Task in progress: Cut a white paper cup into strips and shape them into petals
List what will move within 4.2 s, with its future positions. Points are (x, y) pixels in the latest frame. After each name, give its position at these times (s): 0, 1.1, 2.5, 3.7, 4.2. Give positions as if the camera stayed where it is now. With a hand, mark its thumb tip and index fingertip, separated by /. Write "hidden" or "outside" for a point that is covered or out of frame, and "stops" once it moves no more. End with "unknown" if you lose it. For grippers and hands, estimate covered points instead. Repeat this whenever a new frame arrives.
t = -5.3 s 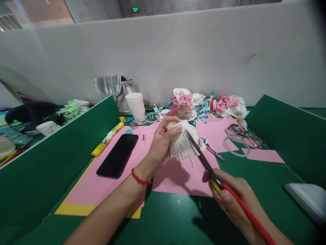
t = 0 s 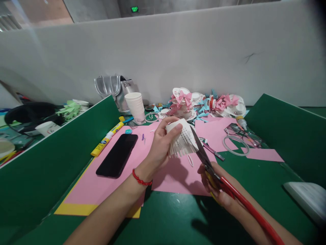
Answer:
right hand: (200, 187)/(194, 173) (213, 180)/(201, 185) (217, 205)/(198, 181) (215, 192)/(196, 178) (215, 184)/(202, 187)

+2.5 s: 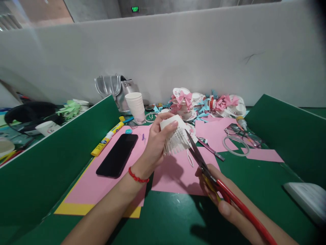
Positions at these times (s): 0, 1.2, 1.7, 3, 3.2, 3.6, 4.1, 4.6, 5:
left hand: (180, 122)/(171, 118) (184, 126)/(175, 122) (182, 126)/(175, 122) (184, 127)/(177, 122) (184, 125)/(176, 121) (183, 126)/(175, 121) (184, 127)/(176, 122) stops
right hand: (216, 205)/(197, 181) (215, 192)/(195, 178) (214, 183)/(202, 187) (210, 180)/(202, 190) (211, 190)/(199, 185) (219, 199)/(198, 178) (217, 195)/(196, 175) (216, 199)/(194, 177) (218, 192)/(197, 182)

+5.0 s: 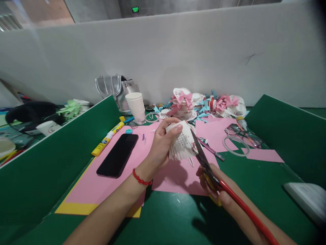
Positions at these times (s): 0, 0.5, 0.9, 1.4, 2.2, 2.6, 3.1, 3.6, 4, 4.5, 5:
white paper cup cut into strips: (181, 140) (182, 141) (182, 140) (182, 141) (180, 140) (179, 140) (181, 140) (182, 141) (182, 141) (182, 141) (176, 136)
left hand: (184, 126)/(178, 124) (185, 126)/(177, 124) (185, 127)/(178, 125) (185, 125)/(178, 125) (185, 126)/(177, 122) (184, 125)/(176, 122) (181, 123)/(176, 123) (182, 124)/(177, 125) (182, 123)/(177, 125) (181, 123)/(177, 125) (177, 118)/(173, 120)
right hand: (218, 192)/(198, 182) (216, 186)/(201, 187) (213, 185)/(201, 190) (206, 186)/(203, 192) (222, 204)/(196, 179) (221, 203)/(196, 180) (219, 189)/(200, 186) (218, 189)/(201, 190) (216, 188)/(202, 193) (211, 186)/(204, 195) (213, 205)/(197, 181)

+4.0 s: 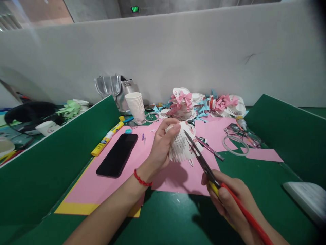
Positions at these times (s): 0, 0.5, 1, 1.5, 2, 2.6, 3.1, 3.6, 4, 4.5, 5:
white paper cup cut into strips: (182, 141) (182, 141) (176, 136) (184, 138) (174, 133) (179, 136) (178, 137) (176, 135) (183, 142) (190, 142) (169, 131)
left hand: (182, 124)/(177, 125) (181, 124)/(177, 125) (177, 118)/(173, 120) (177, 120)/(184, 120) (171, 116)/(170, 113) (178, 120)/(173, 112) (178, 121)/(170, 113) (173, 117)/(169, 110) (176, 121)/(180, 124) (190, 128)/(188, 119) (166, 120)/(161, 111)
right hand: (216, 187)/(202, 192) (211, 185)/(204, 195) (212, 204)/(197, 181) (220, 193)/(199, 178) (225, 196)/(199, 184) (227, 193)/(199, 185) (224, 201)/(196, 185) (223, 203)/(196, 184) (219, 202)/(196, 184) (219, 202)/(196, 187) (220, 207)/(197, 181)

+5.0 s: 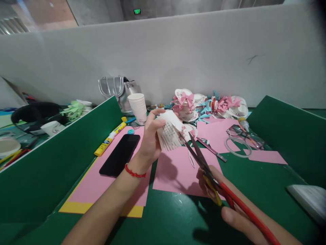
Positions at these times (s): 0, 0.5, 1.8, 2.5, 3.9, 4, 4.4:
white paper cup cut into strips: (170, 131) (182, 139) (181, 139) (181, 140) (174, 133) (177, 134) (181, 138)
left hand: (167, 120)/(162, 112) (184, 127)/(178, 123) (186, 122)/(179, 123) (182, 125)/(178, 125) (178, 120)/(170, 117) (179, 121)/(171, 118) (184, 125)/(177, 122)
right hand: (220, 208)/(198, 181) (220, 200)/(199, 180) (220, 187)/(198, 181) (216, 186)/(201, 187) (217, 198)/(198, 178) (218, 198)/(198, 178) (216, 194)/(198, 177)

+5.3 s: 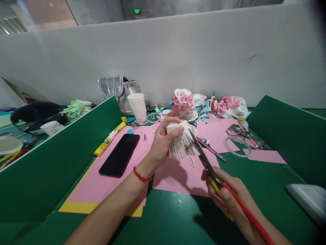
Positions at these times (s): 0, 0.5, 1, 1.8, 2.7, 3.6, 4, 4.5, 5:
left hand: (185, 127)/(178, 125) (187, 128)/(179, 125) (187, 128)/(179, 125) (185, 123)/(177, 121) (187, 124)/(178, 123) (186, 125)/(178, 123) (185, 124)/(179, 123) (190, 128)/(180, 124) (182, 123)/(175, 118)
right hand: (216, 186)/(202, 187) (215, 185)/(203, 190) (210, 184)/(202, 190) (217, 203)/(200, 182) (218, 194)/(202, 185) (214, 186)/(203, 190) (213, 186)/(203, 191) (208, 186)/(202, 190) (201, 203)/(198, 179)

